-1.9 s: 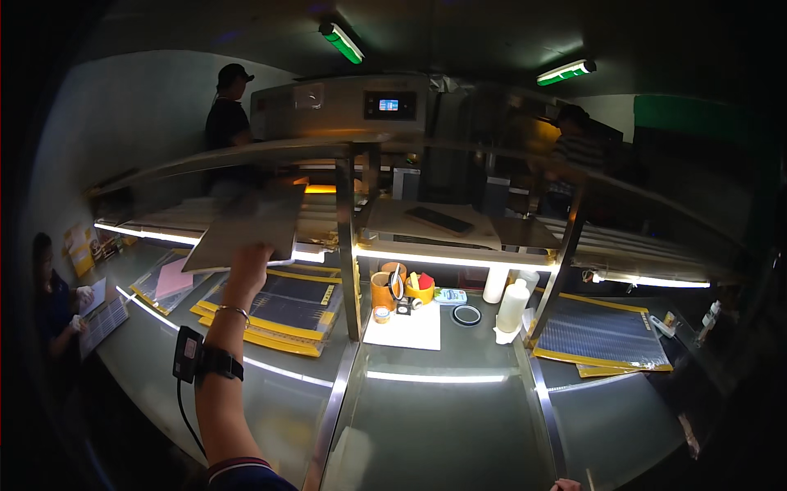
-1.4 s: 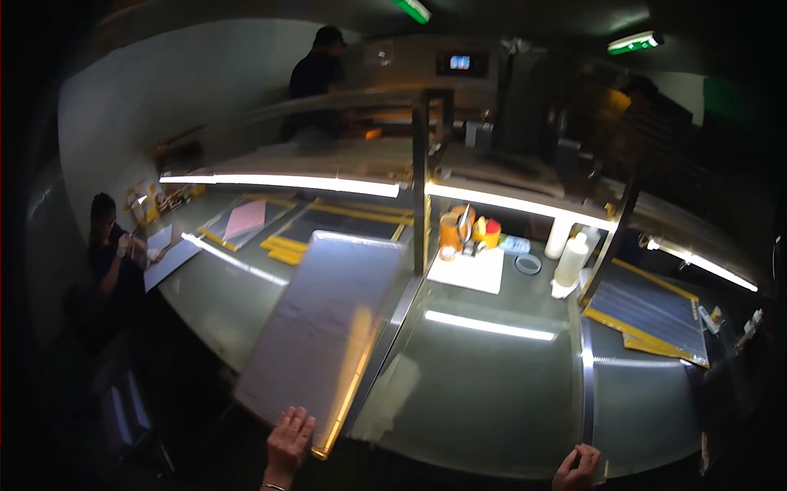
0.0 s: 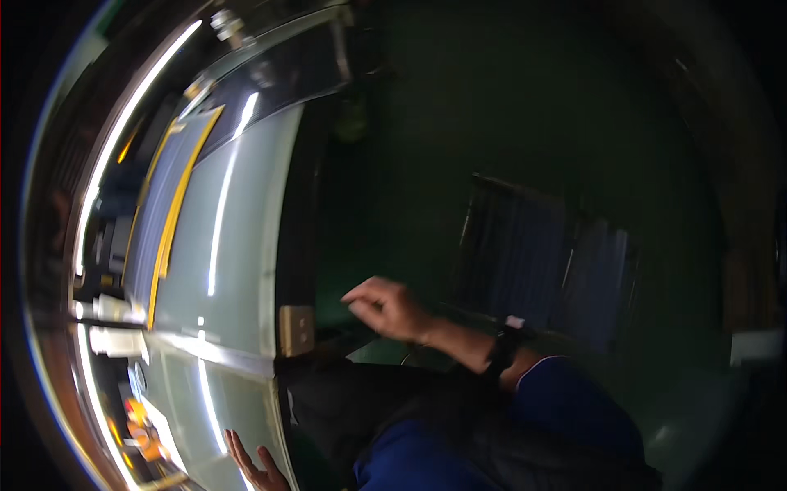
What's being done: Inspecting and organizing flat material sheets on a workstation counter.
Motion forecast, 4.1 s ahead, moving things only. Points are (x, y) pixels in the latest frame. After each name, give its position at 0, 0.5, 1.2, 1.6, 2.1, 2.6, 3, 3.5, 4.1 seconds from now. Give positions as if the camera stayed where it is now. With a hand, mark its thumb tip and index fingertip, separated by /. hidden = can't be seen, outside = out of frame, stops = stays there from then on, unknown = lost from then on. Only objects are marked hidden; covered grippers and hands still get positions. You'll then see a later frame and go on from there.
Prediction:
blue coated copper-edged panel: hidden (505, 249) hidden hidden (563, 174) (205, 166) (221, 439) (236, 457) (221, 442)
left hand: (262, 449)/(232, 435) (271, 402)/(237, 390) (285, 408)/(252, 397) (291, 401)/(251, 391) (304, 399)/(254, 387) (332, 427)/(310, 416) (364, 480)/(353, 477) outside outside
right hand: (358, 306)/(351, 298) (501, 273)/(508, 268) (514, 276)/(518, 274) (522, 266)/(525, 264) (579, 218)/(580, 212) (264, 139)/(234, 108) (219, 356)/(211, 359) (264, 389)/(258, 396) (267, 398)/(259, 406)

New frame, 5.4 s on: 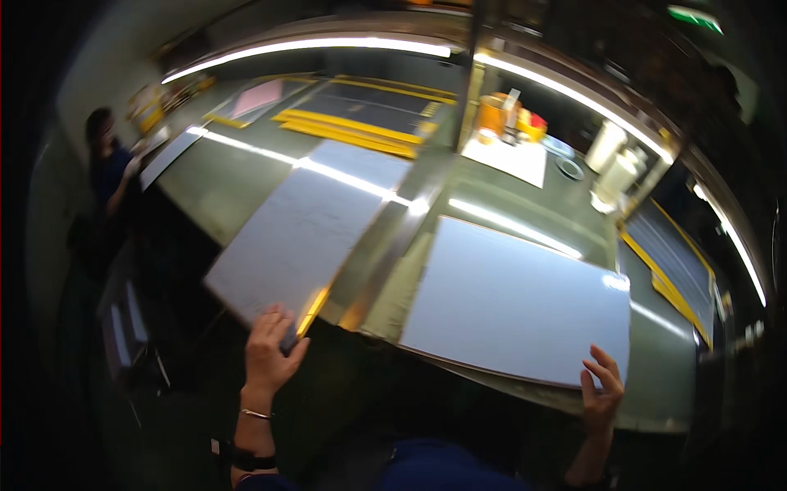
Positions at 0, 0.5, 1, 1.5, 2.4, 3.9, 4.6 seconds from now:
blue coated copper-edged panel: (307, 236) (300, 243) (293, 249) (290, 247) (309, 241) (295, 239) (295, 239)
clear film with sparse black marks: (307, 236) (292, 242) (275, 243) (286, 246) (413, 63) (537, 331) (552, 355)
left hand: (302, 341)/(289, 315) (297, 370)/(295, 348) (253, 339)/(257, 338) (353, 338)/(360, 320) (328, 266)/(329, 241) (404, 345)/(411, 357) (364, 376)/(361, 376)
right hand: (583, 376)/(586, 364) (419, 294)/(406, 290) (345, 303)/(338, 269) (340, 256)/(334, 254) (562, 80)/(550, 80) (496, 432)/(504, 419) (591, 444)/(585, 440)

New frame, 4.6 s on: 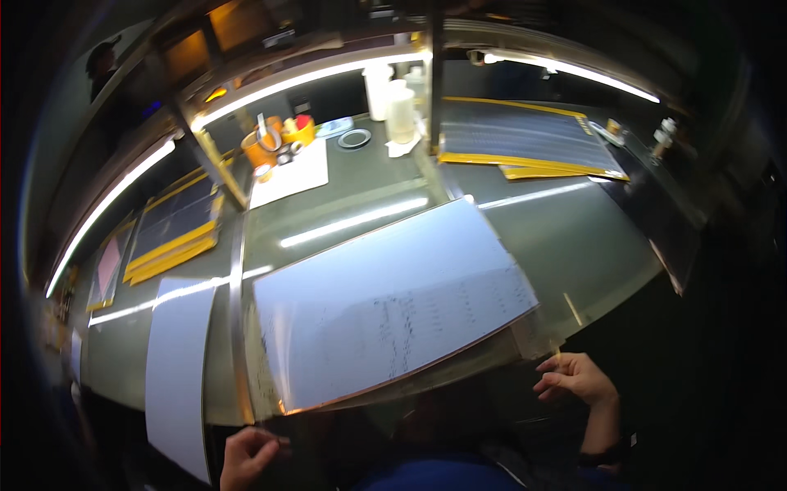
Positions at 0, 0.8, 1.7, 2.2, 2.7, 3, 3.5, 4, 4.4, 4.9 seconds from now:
clear film with sparse black marks: (403, 344) (389, 297) (393, 299) (387, 316) (393, 308) (396, 310) (379, 312) (410, 280) (390, 291) (400, 290)
left hand: (275, 443)/(277, 443) (282, 387)/(280, 360) (289, 401)/(289, 366) (285, 420)/(284, 385) (290, 417)/(290, 384) (293, 419)/(290, 387) (286, 416)/(276, 379) (310, 390)/(299, 369) (299, 285)/(278, 266) (294, 280)/(286, 276)
right hand: (550, 375)/(543, 372) (537, 255)/(534, 249) (544, 253)/(540, 248) (502, 238)/(500, 215) (482, 209)/(479, 199) (481, 208)/(477, 200) (470, 212)/(467, 203) (491, 210)/(489, 195) stops

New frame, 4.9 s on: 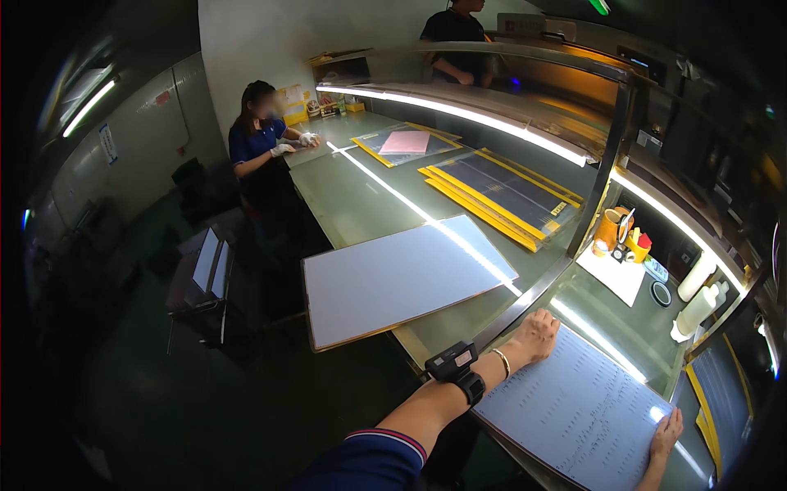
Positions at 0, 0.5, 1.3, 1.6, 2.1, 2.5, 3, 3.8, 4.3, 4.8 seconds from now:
blue coated copper-edged panel: (575, 411) (575, 411) (575, 411) (575, 411) (575, 411) (583, 408) (572, 413) (589, 423) stops
clear film with sparse black marks: (575, 411) (580, 411) (591, 423) (591, 423) (591, 423) (587, 408) (572, 413) hidden hidden hidden
left hand: (552, 335)/(550, 326) (554, 324)/(553, 319) (552, 340)/(549, 308) unknown
right hand: (667, 423)/(676, 413) outside/(659, 481) (567, 456)/(585, 426) (653, 412)/(669, 402) (654, 447)/(670, 438) (622, 481)/(644, 468) (650, 481)/(651, 475) outside (649, 490)/(655, 482) (558, 447)/(564, 436)

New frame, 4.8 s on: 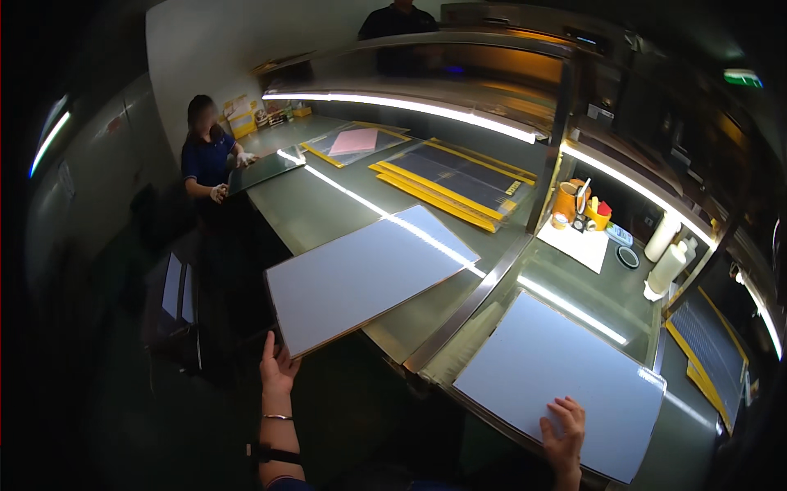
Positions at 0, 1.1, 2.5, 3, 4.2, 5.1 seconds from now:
blue coated copper-edged panel: (366, 276) (382, 311) (440, 348) (462, 370) hidden outside
clear film with dense black pattern: hidden hidden (436, 354) (449, 372) (534, 337) (539, 300)
left hand: (269, 334)/(279, 340) (327, 365)/(327, 359) (447, 441)/(436, 424) (474, 429)/(455, 430) (439, 302)/(438, 307) (407, 277)/(415, 275)
right hand: (549, 422)/(553, 410) (545, 417)/(548, 407) (491, 417)/(471, 425) (518, 416)/(499, 410) unknown

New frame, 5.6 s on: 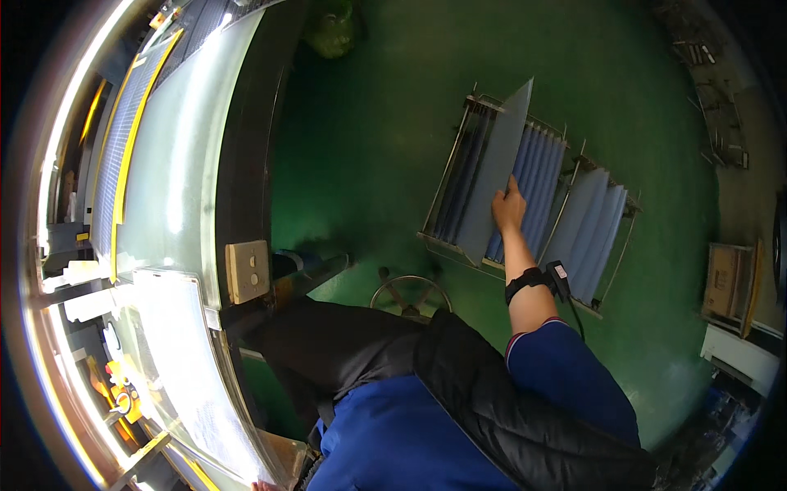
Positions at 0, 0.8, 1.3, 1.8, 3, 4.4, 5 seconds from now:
blue coated copper-edged panel: (497, 169) (481, 187) hidden hidden hidden hidden hidden
clear film with dense black pattern: (197, 381) (200, 386) (195, 430) (245, 433) (233, 340) (207, 386) (210, 391)
left hand: (266, 490)/(262, 485) outside outside outside unknown
right hand: (503, 192)/(513, 174) (471, 186)/(483, 175) (301, 291)/(301, 292) (249, 298)/(246, 267) (167, 248)/(157, 229) (150, 264)/(143, 256) (154, 265)/(150, 263)

